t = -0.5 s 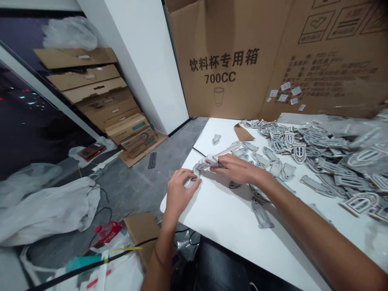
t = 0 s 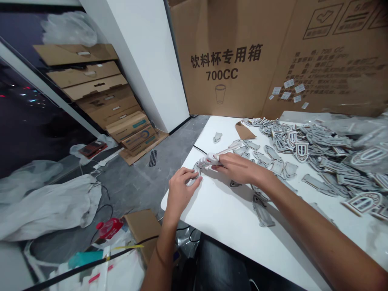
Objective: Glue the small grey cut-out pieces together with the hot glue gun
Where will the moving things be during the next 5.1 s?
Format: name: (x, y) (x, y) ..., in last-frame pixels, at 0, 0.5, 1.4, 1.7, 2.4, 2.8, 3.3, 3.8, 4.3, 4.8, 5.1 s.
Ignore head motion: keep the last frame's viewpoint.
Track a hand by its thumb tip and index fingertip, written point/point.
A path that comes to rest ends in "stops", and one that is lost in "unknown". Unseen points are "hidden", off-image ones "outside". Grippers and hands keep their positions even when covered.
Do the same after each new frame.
white hot glue gun: (210, 160) (210, 160) (211, 159) (211, 158) (226, 145) (241, 127) (235, 129) (219, 139) (214, 153) (211, 156) (211, 156)
left hand: (200, 177)/(201, 176) (200, 177)/(201, 176) (200, 178)/(199, 174) (199, 178)/(199, 174) (200, 178)/(199, 174) (196, 175)/(188, 165) (201, 181)/(191, 158) (195, 176)/(192, 170) (199, 178)/(196, 170) stops
right hand: (214, 167)/(217, 173) (213, 168)/(216, 171) (214, 166)/(218, 173) (213, 165)/(220, 172) (223, 150)/(226, 156) (235, 127)/(236, 131) (230, 132)/(229, 137) (218, 146)/(219, 153) (214, 160)/(216, 163) (212, 163)/(215, 168) (213, 164)/(218, 169)

